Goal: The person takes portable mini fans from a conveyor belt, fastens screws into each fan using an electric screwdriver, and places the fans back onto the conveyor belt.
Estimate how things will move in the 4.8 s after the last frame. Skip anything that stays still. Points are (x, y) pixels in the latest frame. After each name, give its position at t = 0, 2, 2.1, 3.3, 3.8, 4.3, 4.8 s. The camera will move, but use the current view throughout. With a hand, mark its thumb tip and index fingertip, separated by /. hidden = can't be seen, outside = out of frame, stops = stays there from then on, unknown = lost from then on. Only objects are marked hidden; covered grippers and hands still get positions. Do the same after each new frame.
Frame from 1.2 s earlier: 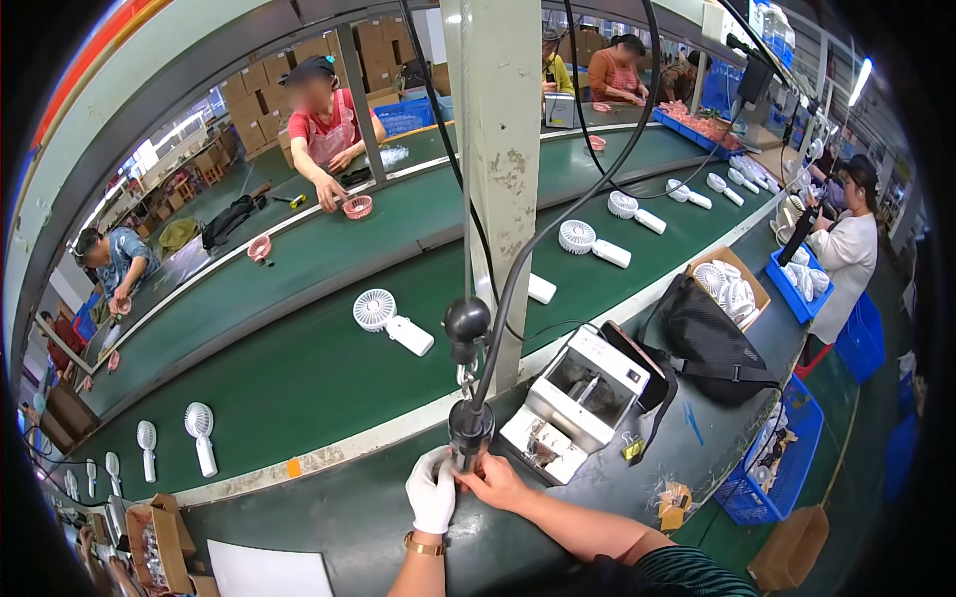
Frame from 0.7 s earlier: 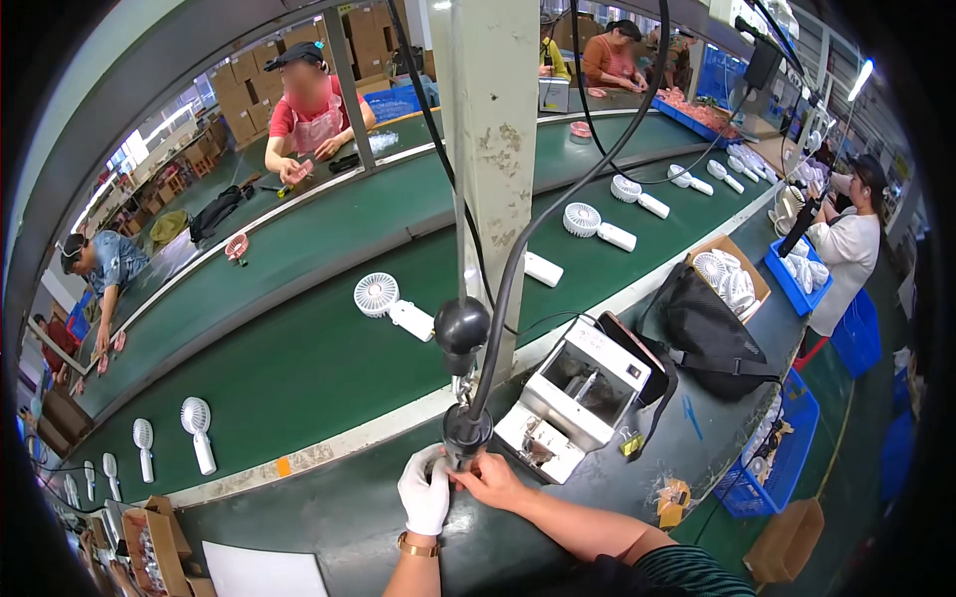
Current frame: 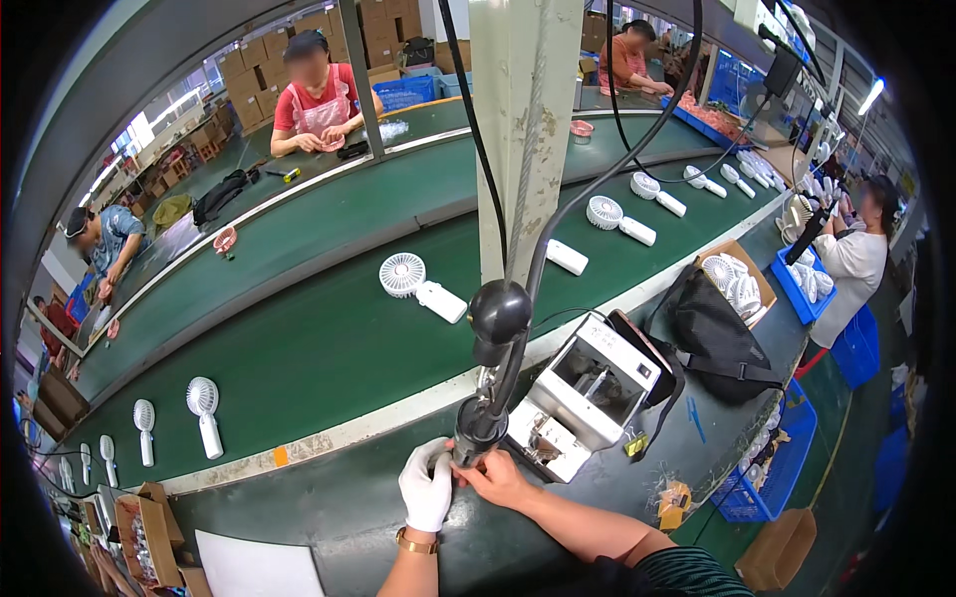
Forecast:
black electric screwdriver: (476, 433) (464, 437) (465, 437) (459, 434) (458, 432) (463, 427) (504, 411)
white mini fan: (205, 413) (205, 413) (205, 413) (205, 413) (205, 413) (205, 413) (299, 377)
left hand: (441, 460)/(444, 447) (439, 462)/(441, 449) (440, 462)/(441, 449) (438, 462)/(439, 450) (438, 461)/(440, 449) (440, 460)/(442, 447) (338, 384)/(314, 383)
right hand: (456, 469)/(457, 452) (456, 471)/(458, 456) (456, 471)/(458, 456) (457, 470)/(455, 452) (456, 468)/(457, 452) (457, 468)/(460, 449) (475, 469)/(493, 407)

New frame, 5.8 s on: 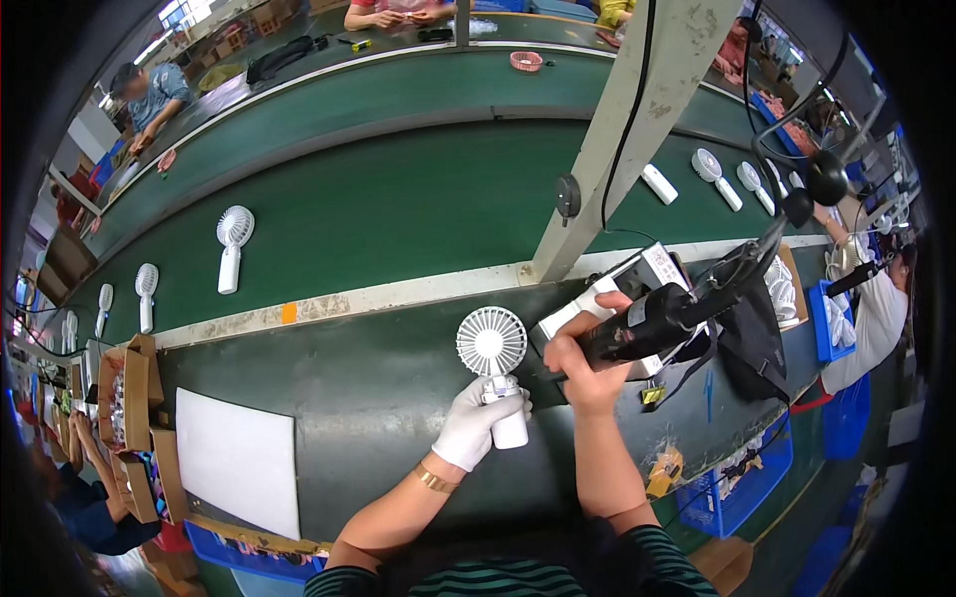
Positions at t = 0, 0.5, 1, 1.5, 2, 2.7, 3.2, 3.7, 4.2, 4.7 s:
black electric screwdriver: (633, 330) (616, 326) (522, 393) (655, 329) (599, 352) (681, 371) (651, 343) (619, 338) (565, 365) (672, 353)
white mini fan: (497, 373) (513, 358) (499, 372) (482, 383) (475, 376) (431, 322) (491, 188) stops
white mini fan: (233, 245) (233, 245) (233, 245) (233, 245) (233, 245) (233, 245) (319, 228) (483, 375) stops
left hand: (519, 399)/(515, 385) (520, 396)/(516, 382) (499, 380)/(509, 371) (531, 408)/(522, 386) (539, 411)/(529, 397) (516, 359)/(501, 330) (347, 253)/(334, 240) (514, 394)/(513, 384) (509, 391)/(508, 381) (523, 398)/(516, 383)
right hand: (559, 339)/(602, 297) (544, 344)/(579, 292) (476, 398)/(492, 357) (573, 331)/(623, 294) (524, 357)/(570, 307) (604, 346)/(663, 315) (583, 335)/(637, 301) (561, 352)/(589, 301) (493, 377)/(513, 350) (596, 336)/(643, 308)

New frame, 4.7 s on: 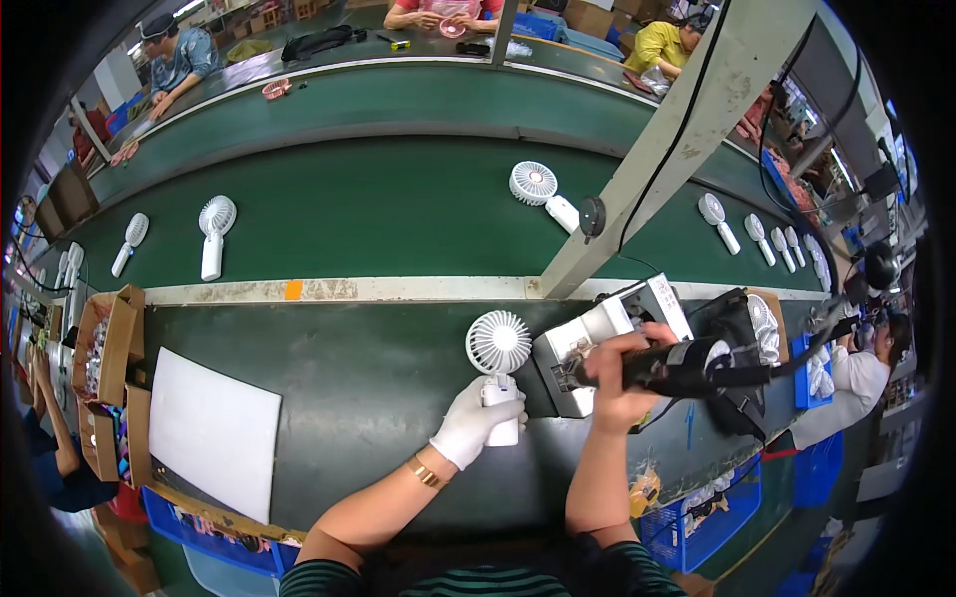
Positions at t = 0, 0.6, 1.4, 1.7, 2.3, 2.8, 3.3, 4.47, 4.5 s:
black electric screwdriver: (669, 369) (617, 356) (599, 358) (655, 364) (657, 360) (625, 348) (555, 378) (612, 361) (611, 362)
white mini fan: (499, 373) (499, 364) (487, 364) (432, 249) (533, 199) stops
white mini fan: (215, 233) (215, 233) (215, 233) (215, 233) (361, 255) (501, 373) (495, 376) (508, 371) (507, 371)
left hand: (519, 404)/(513, 390) (530, 419)/(518, 403) (528, 416)/(521, 398) (484, 303)/(456, 265) (393, 299)/(387, 280) (517, 399)/(515, 390) (508, 395)/(508, 387) (534, 414)/(523, 399) (534, 414)/(523, 399)
right hand: (602, 347)/(646, 326) (557, 355)/(592, 317) (543, 350)/(580, 320) (597, 345)/(650, 318) (590, 348)/(635, 323) (561, 353)/(597, 318) (488, 381)/(515, 358) (547, 354)/(586, 322) (546, 355)/(586, 323)

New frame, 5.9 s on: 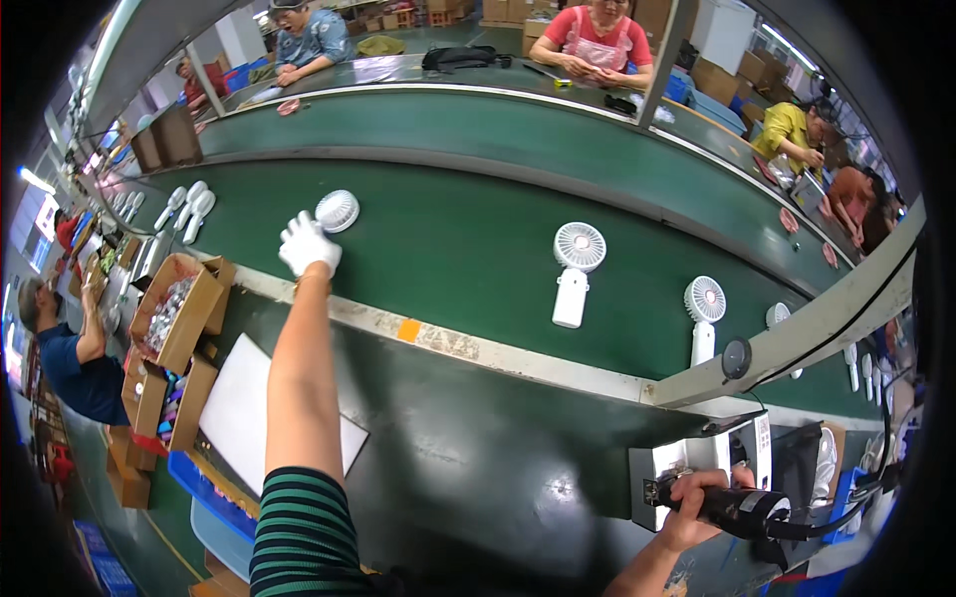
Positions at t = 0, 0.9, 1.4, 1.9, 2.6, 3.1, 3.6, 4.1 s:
black electric screwdriver: (729, 507) (732, 493) (716, 477) (678, 480) (742, 496) (706, 487) (676, 476) (662, 445)
white mini fan: (324, 224) (644, 445) (639, 503) (635, 499) (629, 490) (620, 481) (629, 477) (650, 402)
left hand: (321, 237)/(307, 217) (580, 420)/(580, 398) (595, 494)/(597, 485) (593, 491)/(595, 482) (598, 497)/(597, 483) (604, 510)/(597, 492) (601, 507)/(593, 488) (590, 428)/(586, 393)
right hand: (694, 485)/(742, 465) (695, 468)/(733, 460) (661, 475)/(695, 445) (618, 479)/(651, 448) (695, 467)/(727, 456) (647, 476)/(692, 448) (618, 462)/(649, 447) (614, 452)/(656, 428)

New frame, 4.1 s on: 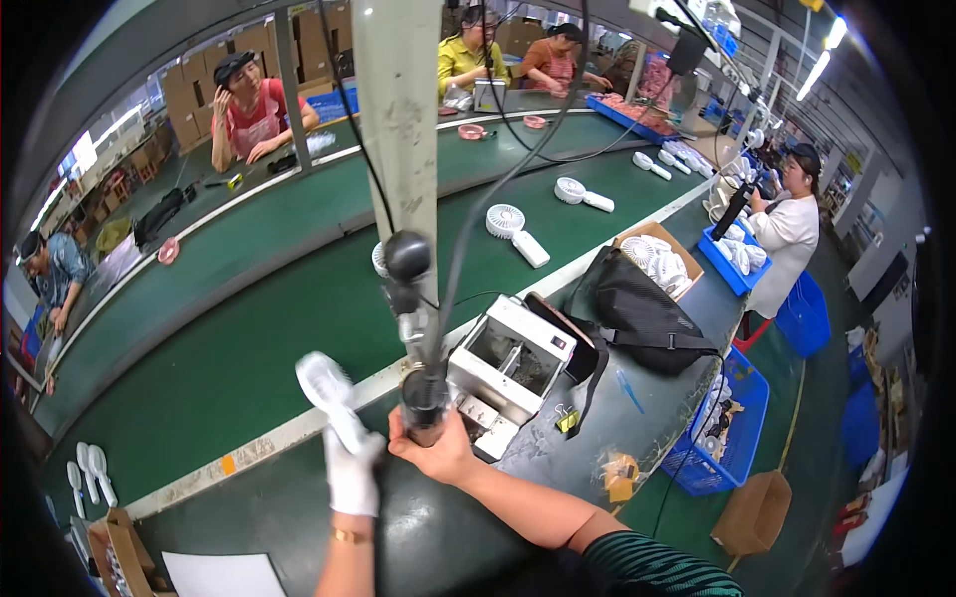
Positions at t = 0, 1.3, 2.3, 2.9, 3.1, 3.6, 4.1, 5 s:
black electric screwdriver: (424, 406) (361, 418) (372, 413) (381, 408) (375, 410) (371, 416) (399, 400) (424, 385)
white mini fan: (333, 400) (351, 279) stops
right hand: (390, 443)/(402, 400) (360, 456)/(364, 421) (365, 451)/(371, 421) (366, 451)/(376, 429) (367, 452)/(371, 421) (366, 453)/(369, 422) (373, 448)/(380, 430) (388, 438)/(388, 410)

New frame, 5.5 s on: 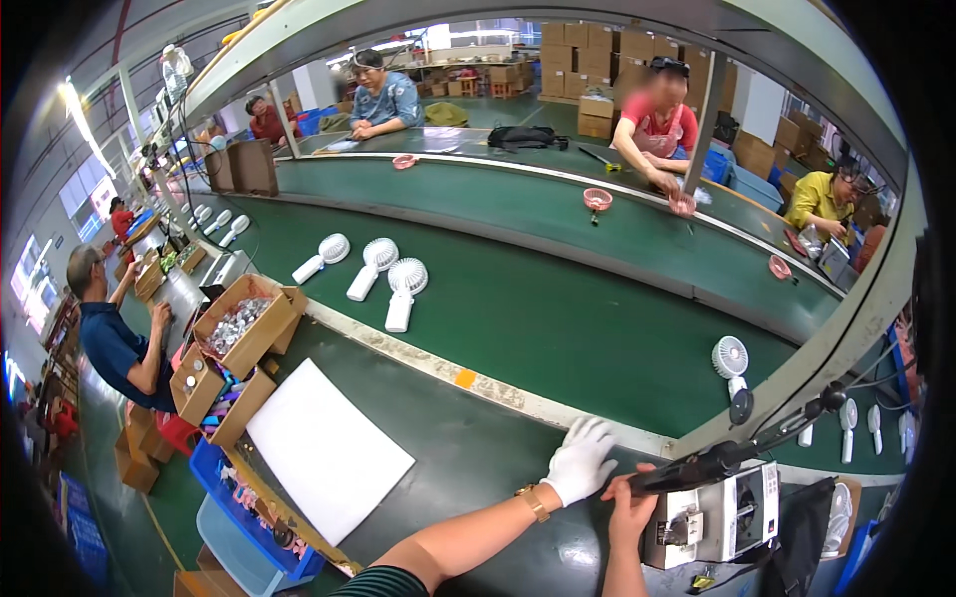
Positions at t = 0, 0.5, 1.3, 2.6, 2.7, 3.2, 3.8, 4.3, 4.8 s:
black electric screwdriver: (684, 473) (687, 485) (678, 463) (676, 440) (672, 442) (667, 444) (665, 462) (663, 473) (698, 485)
white mini fan: (403, 291) (403, 291) (403, 291) (403, 291) (403, 291) (403, 291) (505, 324) (518, 291) (547, 469)
white mini fan: (373, 266) (373, 266) (373, 266) (373, 266) (373, 266) (373, 266) (373, 266) (487, 284) (514, 448)
left hand: (612, 461)/(617, 438) (611, 465)/(617, 440) (609, 460)/(614, 437) (607, 451)/(612, 435) (607, 453)/(611, 438) (607, 454)/(611, 439) (518, 346)/(497, 333) (506, 319)/(489, 307) (513, 480)/(499, 461)
right hand: (618, 483)/(639, 465) (621, 490)/(643, 471) (620, 479)/(639, 463) (620, 468)/(636, 452) (619, 469)/(635, 453) (614, 468)/(631, 451) (611, 478)/(630, 461) (605, 482)/(623, 466) (641, 502)/(668, 481)

